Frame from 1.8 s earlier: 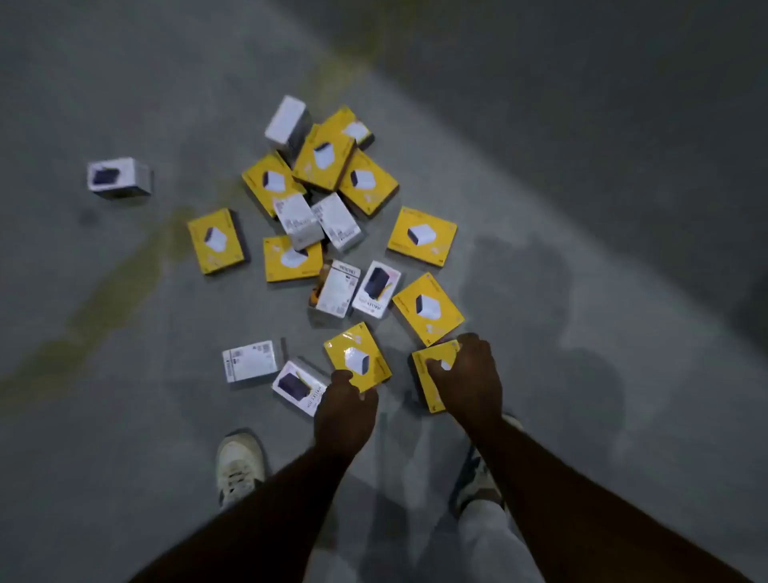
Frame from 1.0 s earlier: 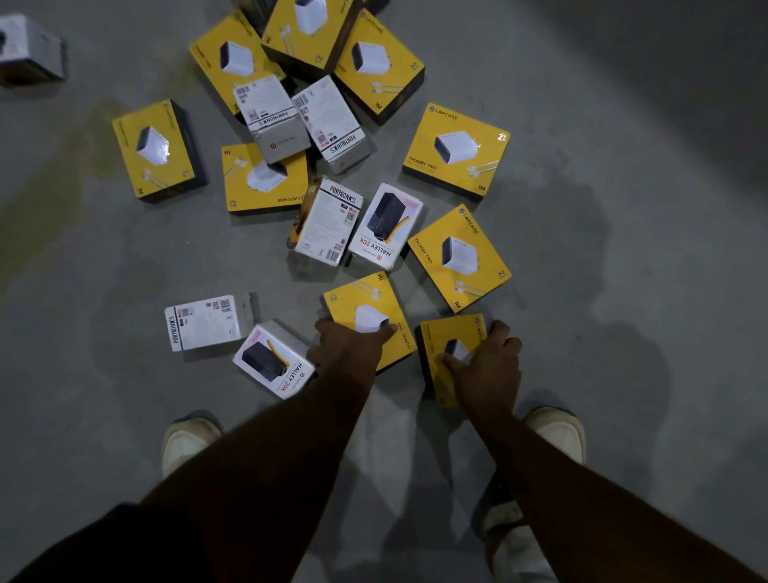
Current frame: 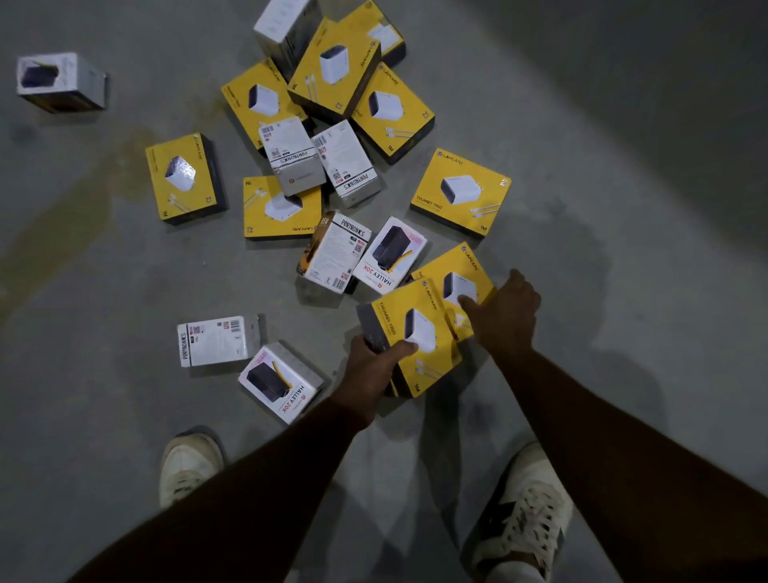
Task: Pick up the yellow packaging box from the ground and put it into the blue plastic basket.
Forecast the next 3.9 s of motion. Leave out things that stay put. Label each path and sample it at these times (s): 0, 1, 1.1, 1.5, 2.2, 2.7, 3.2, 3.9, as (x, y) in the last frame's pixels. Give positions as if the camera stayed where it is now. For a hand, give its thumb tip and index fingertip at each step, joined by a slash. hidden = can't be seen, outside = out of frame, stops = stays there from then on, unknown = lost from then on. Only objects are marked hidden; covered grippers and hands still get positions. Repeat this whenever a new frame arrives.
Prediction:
yellow charger box: (386, 349) (348, 240) hidden hidden hidden hidden hidden hidden
yellow charger box: (414, 337) (470, 196) hidden hidden hidden hidden hidden hidden
yellow charger box: (458, 288) (631, 186) hidden hidden hidden hidden hidden hidden
left hand: (418, 345)/(399, 332) (534, 101)/(462, 160) unknown
right hand: (461, 295)/(511, 275) outside/(710, 108) unknown

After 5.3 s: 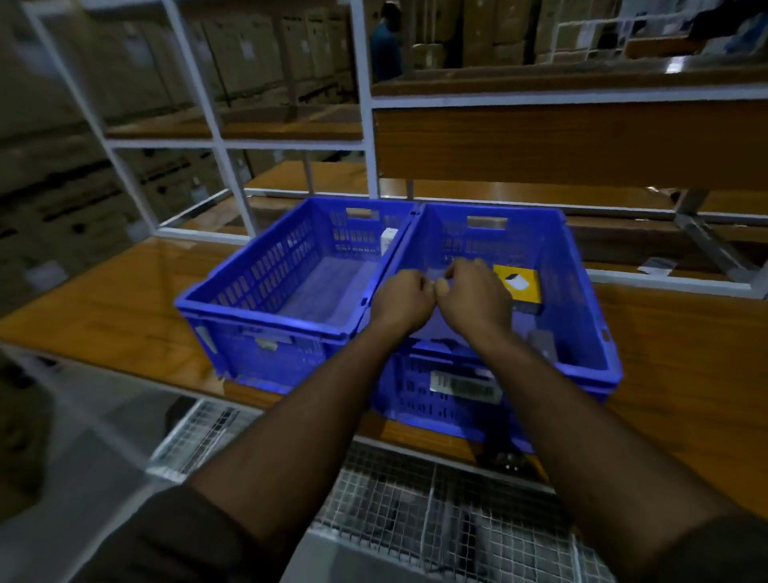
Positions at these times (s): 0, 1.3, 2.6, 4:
left hand: (421, 283)/(416, 305) outside unknown
right hand: (436, 276)/(446, 277) outside unknown

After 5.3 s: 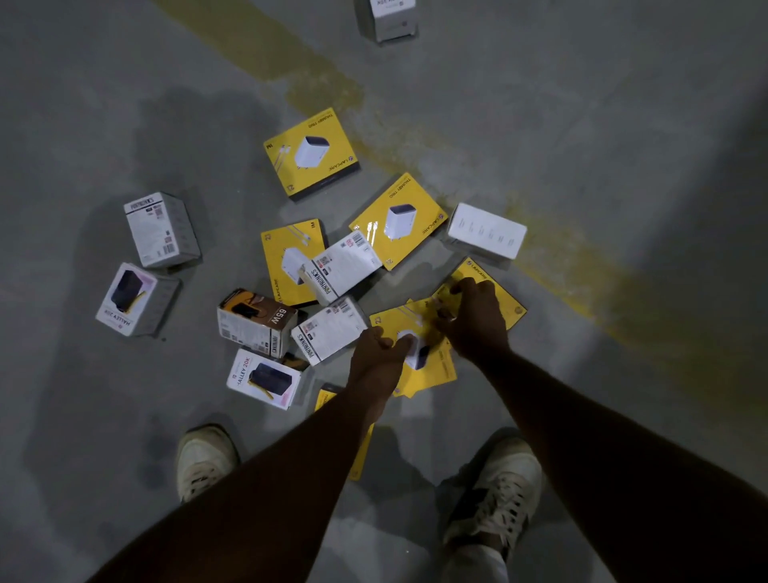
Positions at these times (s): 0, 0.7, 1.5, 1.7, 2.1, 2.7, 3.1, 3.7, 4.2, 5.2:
yellow charger box: (406, 339) (399, 349) (370, 351) (362, 348) (343, 363) (311, 392) (141, 429) hidden hidden hidden
yellow charger box: (482, 298) (478, 301) (455, 301) (399, 334) (379, 385) (354, 396) (230, 410) hidden hidden hidden
yellow charger box: (430, 370) (430, 370) (430, 370) (430, 370) (417, 342) (394, 340) (311, 284) hidden hidden hidden
left hand: (413, 338)/(388, 333) (400, 353)/(382, 353) (377, 348)/(362, 339) (370, 321)/(380, 332) (375, 388)/(346, 369) (342, 400)/(328, 385) (134, 417)/(162, 415) unknown
right hand: (433, 313)/(454, 296) (457, 308)/(478, 298) (461, 282)/(473, 270) (415, 302)/(408, 306) (413, 350)/(440, 338) (401, 339)/(414, 329) (321, 237)/(381, 215) unknown

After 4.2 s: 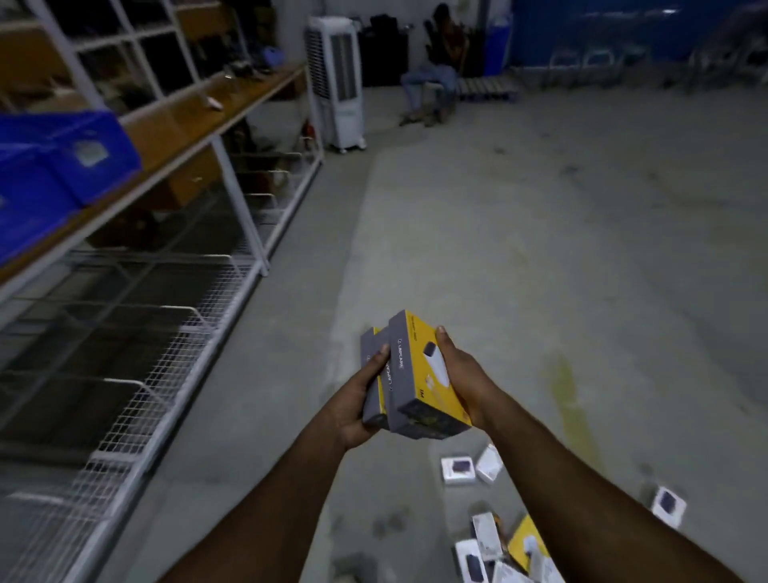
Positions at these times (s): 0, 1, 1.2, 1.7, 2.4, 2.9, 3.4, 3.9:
yellow charger box: (374, 379) (150, 211) (130, 182) (66, 125) (13, 99) hidden hidden hidden
yellow charger box: (390, 376) (167, 205) (146, 179) (87, 125) (24, 93) hidden hidden hidden
yellow charger box: (426, 373) (182, 172) (165, 149) (100, 105) (31, 78) hidden hidden hidden
left hand: (402, 356)/(410, 355) (155, 186)/(172, 198) (143, 161)/(153, 176) (76, 105)/(75, 127) (5, 89)/(4, 95) (39, 134)/(26, 141) (31, 123)/(36, 132) outside/(9, 171)
right hand: (438, 322)/(423, 349) (185, 170)/(195, 180) (169, 151)/(173, 157) (106, 104)/(105, 109) (9, 47)/(12, 84) (53, 137)/(65, 143) (37, 116)/(42, 123) (2, 143)/outside

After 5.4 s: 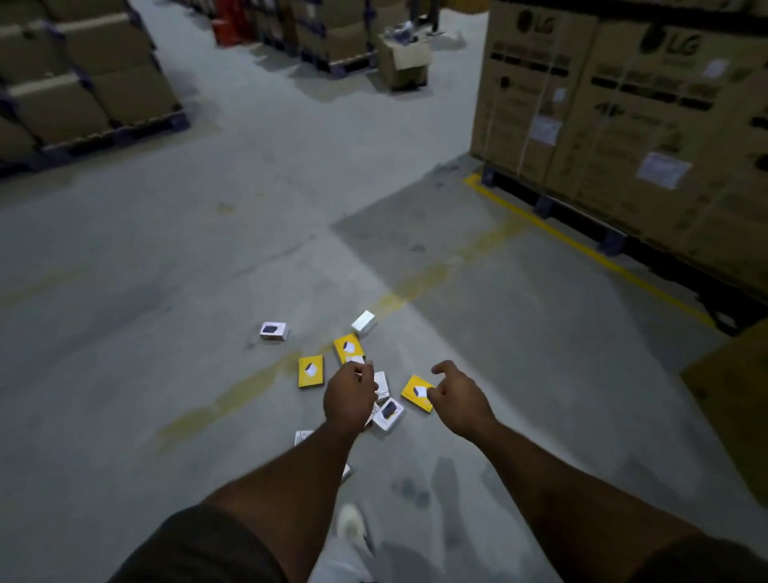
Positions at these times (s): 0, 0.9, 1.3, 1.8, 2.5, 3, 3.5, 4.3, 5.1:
yellow charger box: (419, 392) (419, 392) (419, 392) (419, 392) (417, 387) (399, 359) (356, 367) (350, 374) (347, 415)
yellow charger box: (348, 349) (348, 349) (348, 349) (348, 349) (348, 349) (348, 349) (347, 348) (335, 337) (346, 403)
left hand: (369, 365)/(372, 381) (327, 316)/(327, 332) (344, 293)/(347, 303) (377, 328)/(381, 335) (412, 381)/(410, 397) (398, 355)/(395, 360) (356, 366)/(353, 373) (342, 376)/(342, 383) (338, 401)/(337, 414)
right hand: (432, 390)/(434, 372) (373, 308)/(373, 301) (377, 270)/(373, 267) (385, 303)/(380, 302) (411, 375)/(410, 373) (391, 355)/(386, 358) (360, 350)/(333, 354) (329, 332)/(321, 328) (360, 387)/(332, 385)

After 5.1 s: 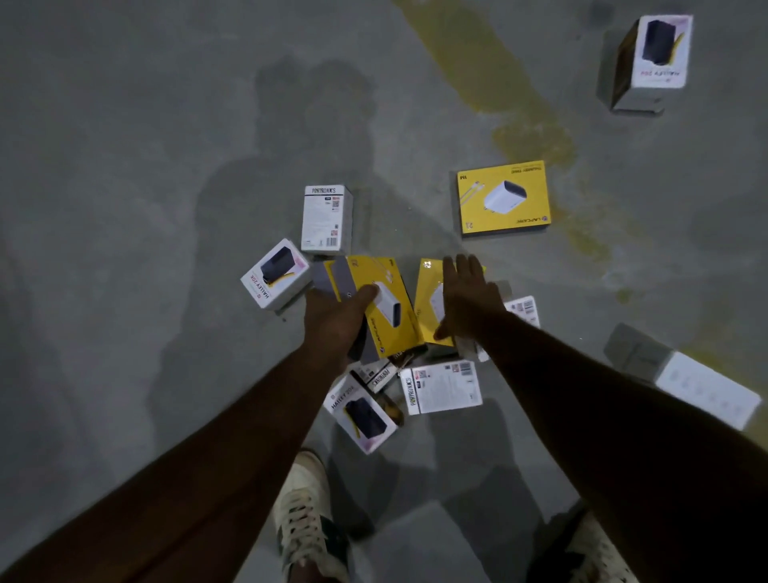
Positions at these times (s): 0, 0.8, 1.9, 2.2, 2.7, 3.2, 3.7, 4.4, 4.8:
yellow charger box: (336, 310) (343, 337) (388, 270) (411, 252) (391, 249) (376, 257) (298, 284) hidden hidden
yellow charger box: (378, 305) (376, 339) (407, 274) (427, 257) (409, 249) (396, 258) (338, 277) hidden hidden
yellow charger box: (439, 301) (440, 330) (438, 253) (467, 244) (440, 239) (424, 247) (366, 263) hidden hidden
yellow charger box: (504, 197) (504, 197) (504, 197) (504, 197) (475, 197) (467, 196) (418, 229) hidden hidden
left hand: (372, 286)/(349, 282) (386, 317)/(354, 321) (422, 235)/(396, 243) (454, 234)/(404, 235) (440, 223)/(369, 245) (416, 228)/(370, 247) (358, 234)/(360, 237) unknown
right hand: (438, 337)/(452, 259) (460, 294)/(493, 302) (468, 238)/(460, 229) (502, 220)/(500, 214) (494, 179)/(534, 172) (473, 199)/(477, 184) (418, 198)/(439, 209) unknown

